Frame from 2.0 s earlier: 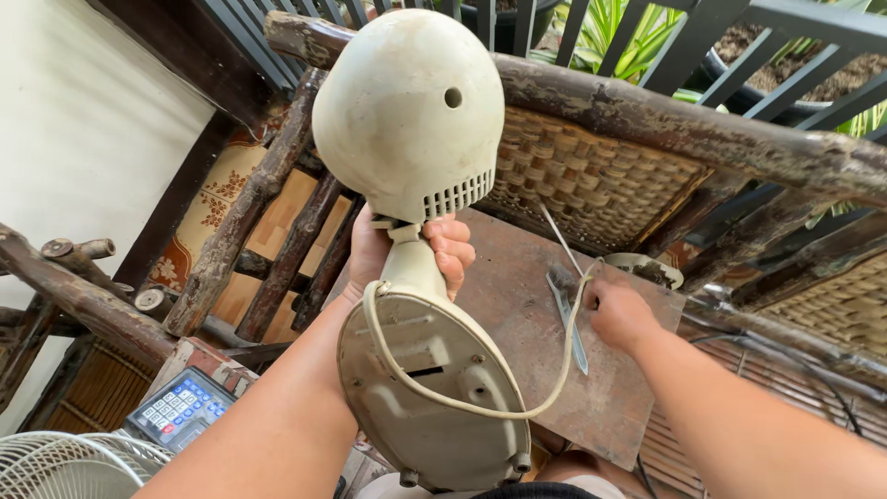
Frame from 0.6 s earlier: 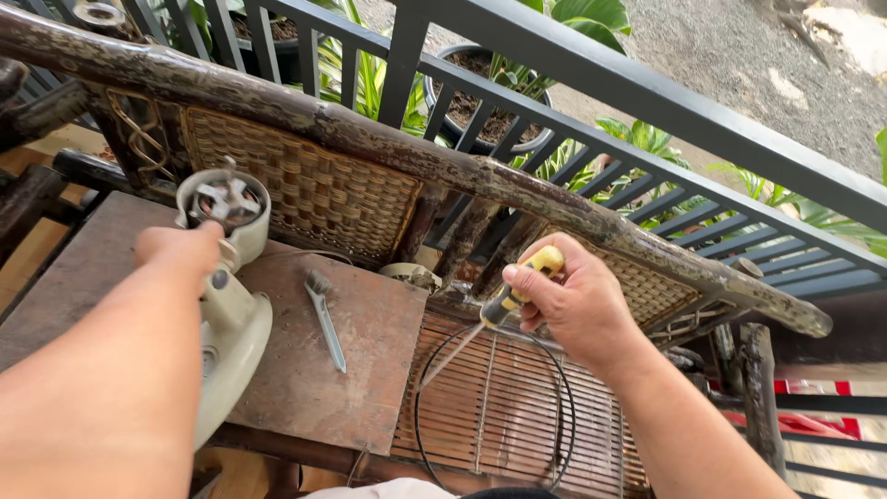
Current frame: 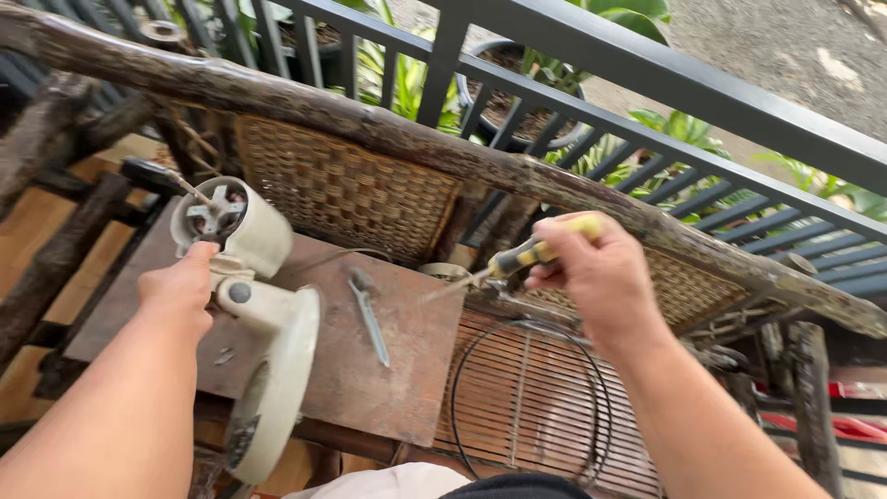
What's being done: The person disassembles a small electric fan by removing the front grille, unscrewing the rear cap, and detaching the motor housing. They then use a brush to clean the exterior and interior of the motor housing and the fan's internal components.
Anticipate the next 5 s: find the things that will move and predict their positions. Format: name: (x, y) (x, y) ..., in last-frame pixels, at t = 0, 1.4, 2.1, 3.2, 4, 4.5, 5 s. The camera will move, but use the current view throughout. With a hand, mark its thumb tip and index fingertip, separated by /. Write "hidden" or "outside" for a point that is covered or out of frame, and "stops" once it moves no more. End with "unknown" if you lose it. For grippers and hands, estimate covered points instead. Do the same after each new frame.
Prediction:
cream electric fan body with motor housing and base: (261, 308) (81, 311) (87, 332) (85, 321) (88, 308) (76, 313) (63, 273)
yellow and black screwdriver: (506, 263) (511, 181) (516, 162) (444, 219) (449, 233) (439, 240) (448, 252)
left hand: (213, 243)/(205, 269) (30, 248)/(83, 267) (24, 263)/(97, 274) (16, 227)/(114, 241) (3, 209)/(109, 231) (12, 217)/(108, 218) (37, 180)/(103, 209)
right hand: (548, 222)/(547, 230) (636, 224)/(631, 120) (699, 227)/(668, 116) (593, 233)/(581, 153) (576, 277)/(585, 194) (576, 213)/(557, 217) (498, 240)/(478, 261)

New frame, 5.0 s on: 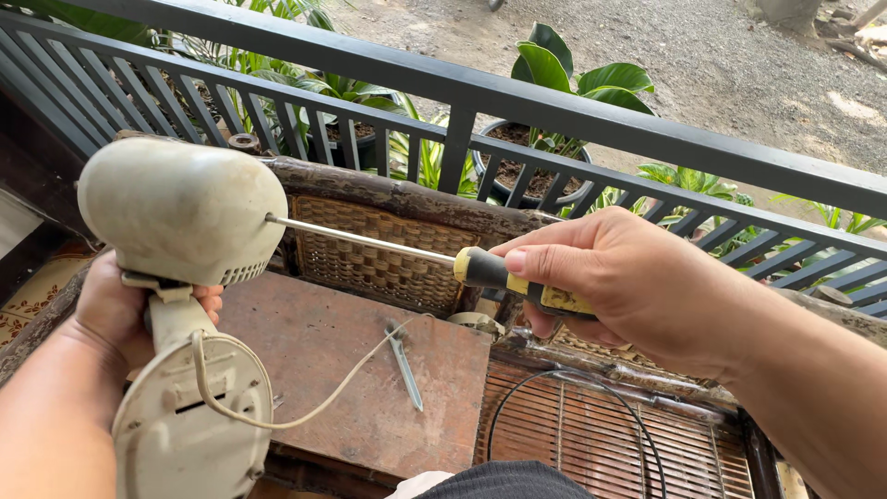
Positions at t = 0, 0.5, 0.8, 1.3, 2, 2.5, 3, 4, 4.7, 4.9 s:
cream electric fan body with motor housing and base: (177, 316) (170, 303) (180, 301) (168, 293) (172, 299) (162, 271) (173, 261) (185, 289) (175, 295) (178, 294)
yellow and black screwdriver: (468, 265) (480, 245) (495, 280) (499, 290) (492, 282) (491, 247) (494, 265) (510, 280) (495, 256) (499, 258)
left hand: (169, 247)/(208, 266) (152, 224)/(209, 243) (164, 226)/(210, 236) (168, 198)/(203, 214) (169, 220)/(200, 228) (151, 182)/(189, 188) (151, 173)/(196, 186) (185, 202)/(212, 214) (141, 216)/(196, 225) (161, 217)/(203, 228)
right hand: (503, 250)/(493, 272) (543, 226)/(517, 244) (538, 268)/(499, 293) (522, 304)/(495, 282) (530, 265)/(534, 325) (505, 273)/(535, 279) (532, 257)/(522, 309) (527, 264)/(503, 291) (562, 242)/(515, 281) (546, 240)/(507, 285)

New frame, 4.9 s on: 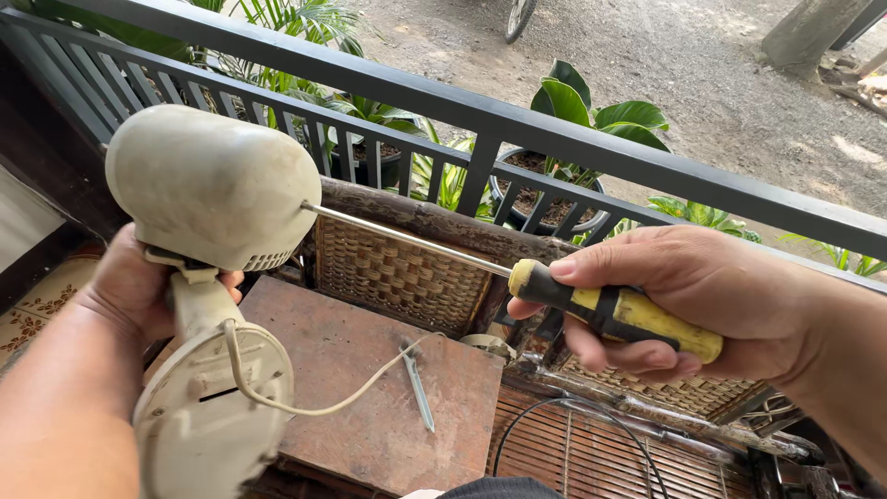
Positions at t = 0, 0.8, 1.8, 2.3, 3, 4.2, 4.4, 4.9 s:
cream electric fan body with motor housing and base: (202, 298) (167, 271) (205, 310) (186, 324) (130, 362) (163, 346) (221, 353) (287, 357)
yellow and black screwdriver: (523, 279) (502, 266) (493, 270) (486, 223) (419, 294) (395, 264) (354, 278) (358, 316)
left hand: (193, 222)/(230, 235) (145, 178)/(192, 188) (176, 228)/(224, 239) (150, 249)/(205, 259) (58, 321)/(115, 318) (72, 259)/(73, 285) (166, 275)/(161, 299) (216, 300)/(233, 313)
right hand: (570, 263)/(529, 305) (527, 307)/(511, 240) (528, 292)/(528, 301) (534, 261)/(515, 221) (461, 319)/(445, 293) (459, 293)/(461, 294) (456, 314)/(462, 327) (462, 368)/(474, 369)

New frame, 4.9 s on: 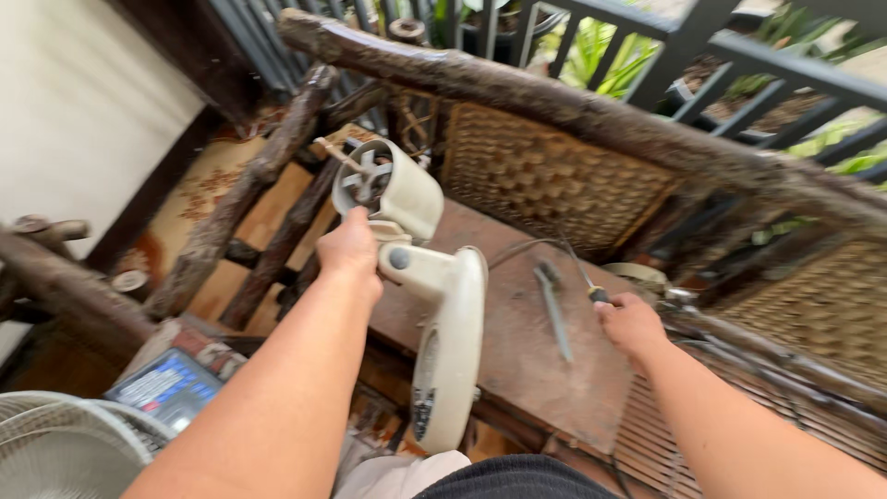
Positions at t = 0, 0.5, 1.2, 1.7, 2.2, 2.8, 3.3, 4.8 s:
cream electric fan body with motor housing and base: (427, 274) (410, 282) (452, 309) (454, 309) (455, 314) (456, 321) stops
yellow and black screwdriver: (596, 294) (630, 273) stops
small pale blue-grey cleaning brush: (554, 310) (554, 310) (496, 233) (497, 218) (537, 234) (521, 221) (537, 192) (471, 228)
left hand: (361, 207)/(374, 220) (369, 205)/(374, 219) (463, 246)/(445, 248) (464, 247)/(448, 244) (472, 255)/(453, 252) (481, 261)/(459, 247) (482, 266)/(459, 250) (484, 283)/(458, 271)
right hand: (596, 307)/(607, 309) (546, 337)/(542, 315) (530, 241)/(515, 227) (535, 223)/(522, 214) (561, 219)/(556, 222) (550, 220)/(552, 215) (560, 194)/(554, 188) (486, 254)/(496, 246)

